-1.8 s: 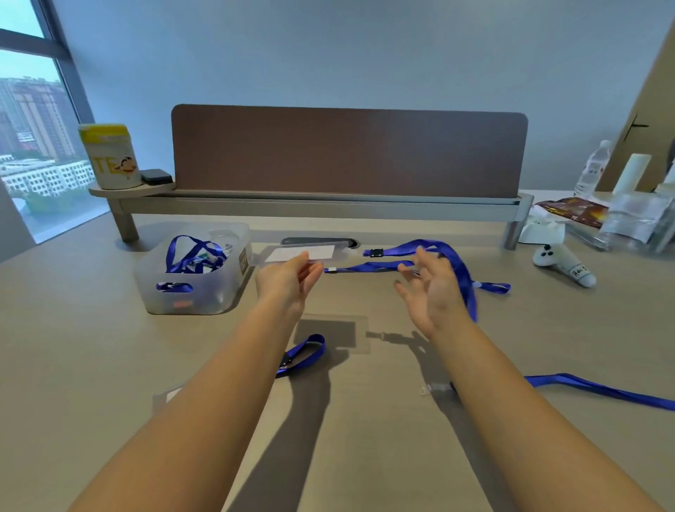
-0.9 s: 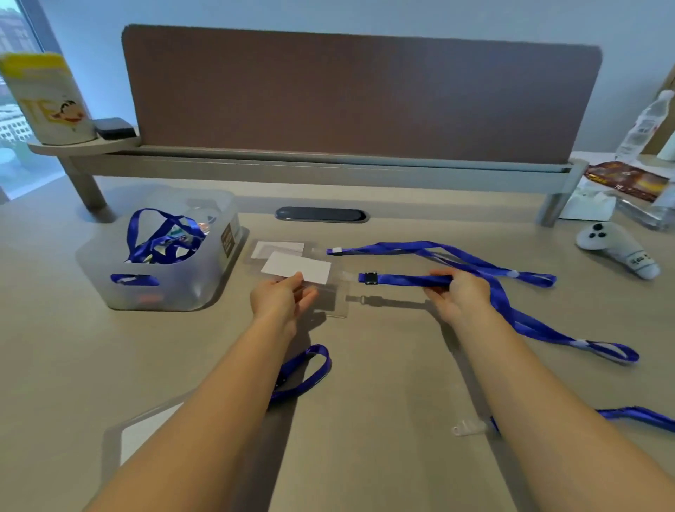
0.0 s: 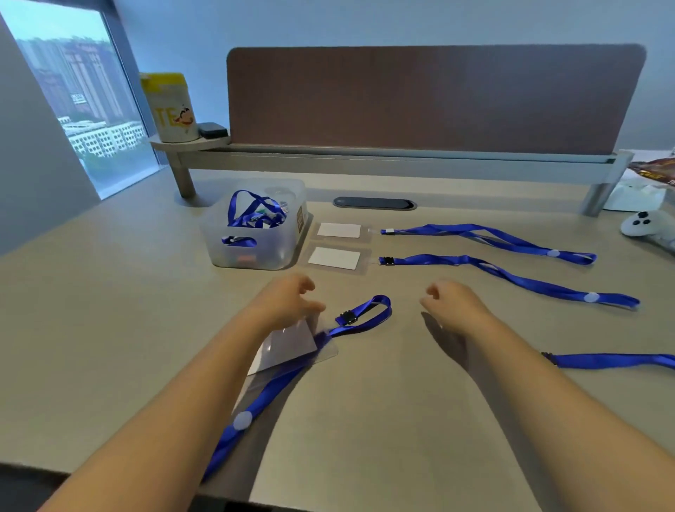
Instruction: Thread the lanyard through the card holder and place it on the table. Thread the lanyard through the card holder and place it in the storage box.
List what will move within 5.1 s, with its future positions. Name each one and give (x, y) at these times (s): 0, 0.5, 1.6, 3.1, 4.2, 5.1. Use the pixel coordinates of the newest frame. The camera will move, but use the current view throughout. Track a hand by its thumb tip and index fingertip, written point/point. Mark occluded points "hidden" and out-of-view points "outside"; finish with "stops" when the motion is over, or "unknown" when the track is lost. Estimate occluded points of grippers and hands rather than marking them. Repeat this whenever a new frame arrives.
clear card holder with white card: (287, 344) (297, 346) (338, 334) (363, 344) (372, 360) (340, 315)
blue lanyard with black buckle: (292, 372) (292, 372) (345, 392) (349, 399) (353, 419) (345, 397)
left hand: (326, 303)/(315, 280) (310, 369)/(298, 319) (337, 362)/(346, 292) (353, 322)/(348, 317) (349, 276)/(367, 280) (330, 313)/(324, 307)
right hand: (425, 295)/(426, 297) (409, 336)/(410, 321) (376, 316)/(374, 288) (368, 296)/(358, 294) (369, 274)/(357, 293) (377, 298)/(376, 303)

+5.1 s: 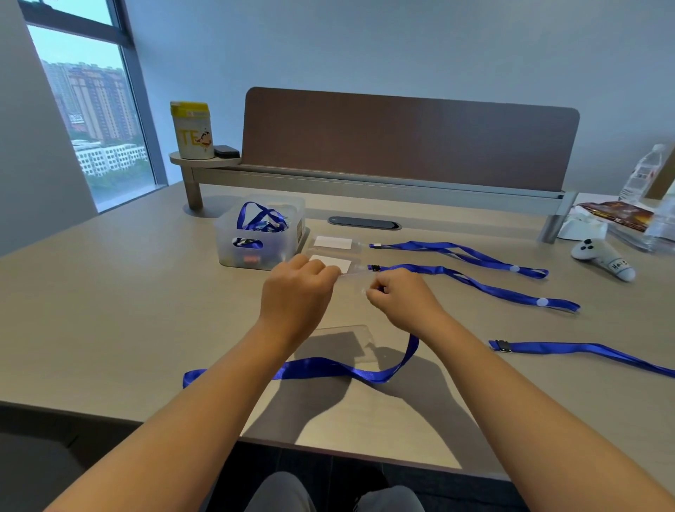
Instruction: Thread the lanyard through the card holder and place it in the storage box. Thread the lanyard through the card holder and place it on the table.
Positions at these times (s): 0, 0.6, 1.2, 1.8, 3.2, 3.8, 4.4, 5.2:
clear card holder with white card: (340, 283) (271, 296) (237, 285) (220, 229) (352, 266) (392, 310) (394, 297) (361, 263)
blue lanyard with black buckle: (337, 368) (302, 370) (302, 321) (289, 208) (266, 220) stops
blue lanyard with white tag: (591, 348) (591, 348) (591, 348) (591, 348) (591, 348) (648, 371) (578, 380) (493, 381)
left hand: (329, 293)/(324, 287) (267, 276)/(267, 274) (225, 270)/(228, 268) (206, 203)/(209, 208) (352, 254)/(356, 245) (401, 295)/(397, 291) (389, 279)/(395, 263) (384, 315)/(397, 291)
right hand: (367, 283)/(366, 290) (312, 377)/(328, 347) (313, 313)/(322, 321) (292, 185)/(295, 186) (423, 289)/(422, 280) (464, 322)/(461, 327) (418, 282)/(411, 295) (402, 261)/(403, 297)

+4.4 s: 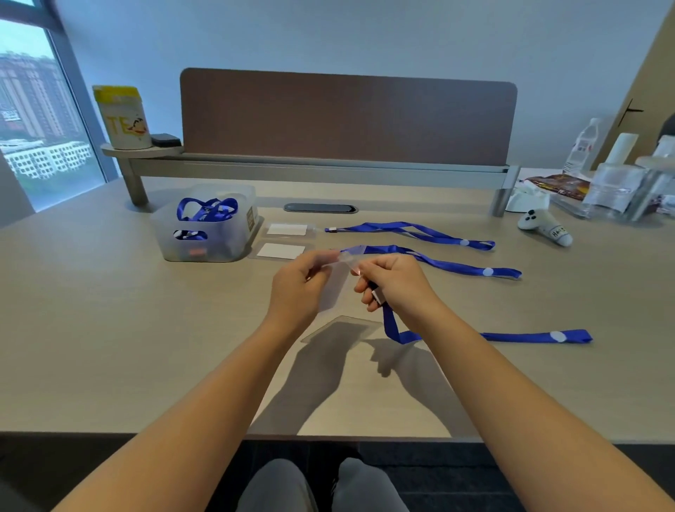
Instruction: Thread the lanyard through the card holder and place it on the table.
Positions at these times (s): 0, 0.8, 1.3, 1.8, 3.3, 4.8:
clear card holder with white card: (335, 277) (298, 245) (323, 263) (325, 260) (322, 283) (298, 246)
blue lanyard with white tag: (487, 337) (388, 364) (376, 361) (379, 353) (373, 362) (467, 246)
left hand: (328, 259)/(335, 242) (325, 296)/(335, 270) (311, 291)/(322, 269) (334, 258)/(327, 259) (328, 258)/(329, 262) (308, 243)/(311, 247)
right hand: (356, 260)/(348, 273) (335, 239)/(339, 276) (341, 266)/(330, 271) (329, 270)/(320, 271) (328, 261)/(319, 270) (449, 238)/(436, 238)

